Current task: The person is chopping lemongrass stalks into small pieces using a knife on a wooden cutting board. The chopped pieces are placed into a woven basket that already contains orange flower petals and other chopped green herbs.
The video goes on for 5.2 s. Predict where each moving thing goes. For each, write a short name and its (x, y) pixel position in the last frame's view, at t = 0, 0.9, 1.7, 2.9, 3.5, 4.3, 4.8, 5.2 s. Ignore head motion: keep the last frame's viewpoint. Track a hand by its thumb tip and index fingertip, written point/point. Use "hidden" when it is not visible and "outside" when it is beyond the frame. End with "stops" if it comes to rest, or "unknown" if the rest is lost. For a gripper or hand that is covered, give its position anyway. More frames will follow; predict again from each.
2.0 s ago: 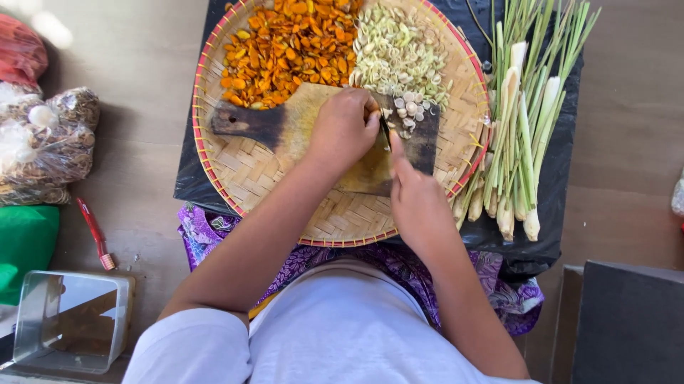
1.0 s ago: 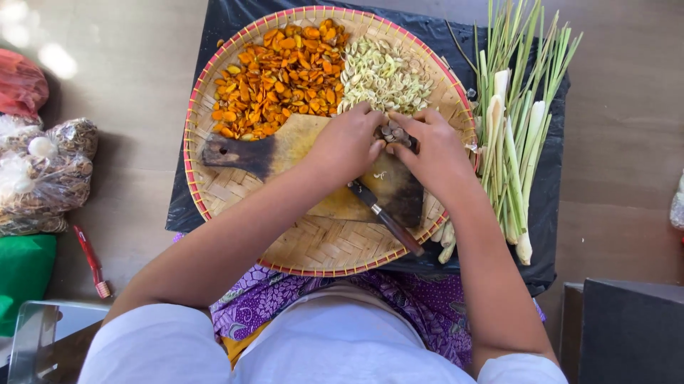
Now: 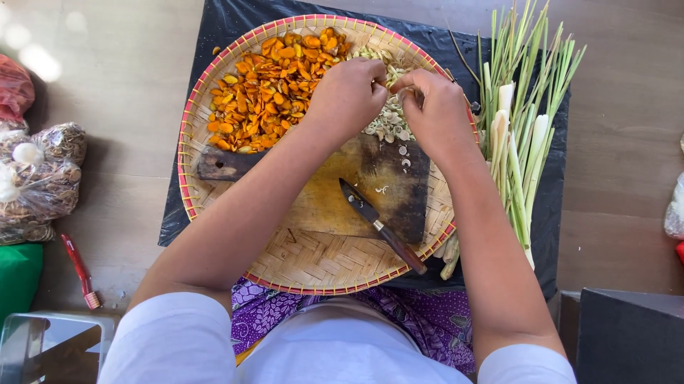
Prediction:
pale green lemongrass stalk: hidden hidden hidden (560, 192) (565, 176) (454, 132) (383, 117) (330, 112)
left hand: (374, 88)/(376, 88) (375, 83)/(391, 67) (378, 131)/(383, 130) (541, 244)/(551, 230) (534, 237)/(541, 210) (455, 177)/(456, 170) (400, 168)/(393, 166) (360, 141)/(365, 135)
right hand: (409, 99)/(397, 91) (437, 110)/(416, 94) (425, 168)/(402, 166) (552, 238)/(556, 225) (566, 213)/(558, 195) (474, 181)/(472, 152) (397, 188)/(403, 176) (461, 171)/(456, 166)

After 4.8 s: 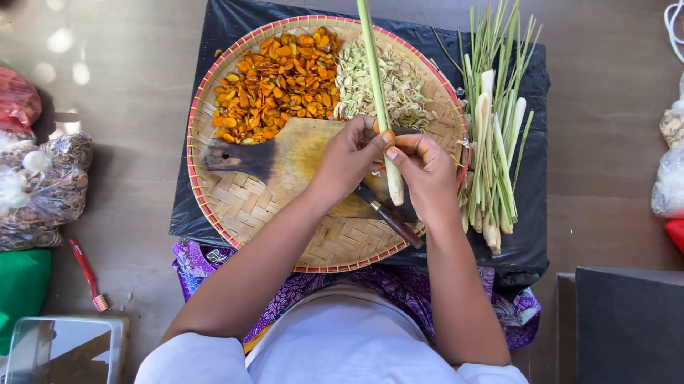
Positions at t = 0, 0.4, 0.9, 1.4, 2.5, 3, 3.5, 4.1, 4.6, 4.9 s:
pale green lemongrass stalk: (377, 91) (331, 88) (332, 57) (407, 109) (402, 101) (411, 97) (414, 96) (372, 101) (343, 86) (359, 96)
dry yellowish lemongrass sheath: hidden (523, 78) (447, 102) (485, 144) hidden hidden hidden hidden hidden hidden
green lemongrass sheath: hidden hidden hidden hidden hidden hidden (427, 74) (425, 99) (423, 121) (496, 139)
left hand: (392, 135)/(387, 136) (357, 114)/(362, 109) (340, 69)/(351, 58) (399, 129)/(416, 126) (395, 139)/(402, 123) (397, 137)/(401, 127) (401, 139)/(401, 130) (372, 118)/(380, 117) (337, 92)/(353, 92) (354, 103)/(369, 103)
right hand: (390, 153)/(396, 144) (445, 135)/(441, 132) (437, 164)/(427, 148) (477, 170)/(496, 145) (405, 127)/(412, 112) (404, 118)/(414, 118) (408, 118)/(414, 119) (421, 122)/(419, 118) (442, 143)/(440, 137) (500, 147)/(509, 138)

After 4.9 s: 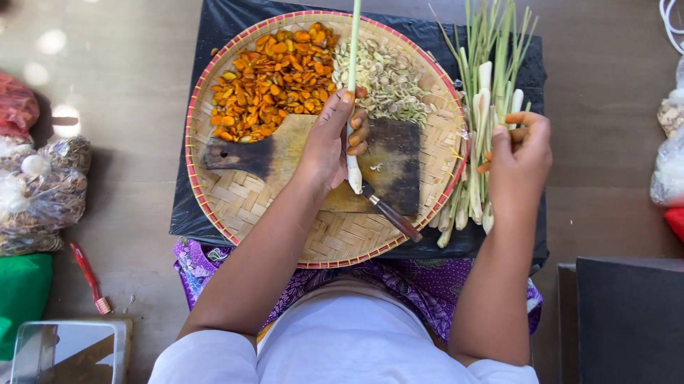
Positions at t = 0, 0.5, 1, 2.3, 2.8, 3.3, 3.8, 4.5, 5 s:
pale green lemongrass stalk: (352, 85) (372, 94) (361, 84) (334, 79) (347, 73) (355, 73) (392, 83) (418, 81) (421, 87)
left hand: (347, 93)/(363, 92) (368, 106)/(385, 94) (360, 105)/(375, 90) (361, 109)/(365, 101) (368, 113)/(375, 106) (388, 98)/(400, 91) (429, 109)/(439, 110) (460, 129)/(458, 116) (453, 151)/(449, 138)
right hand: (504, 131)/(512, 121) (427, 149)/(430, 137) (354, 190)/(367, 172) (368, 168)/(382, 151) (369, 171)/(383, 164) (408, 154)/(419, 137) (495, 152)/(501, 144) (477, 161)/(475, 142) (470, 167)/(459, 156)

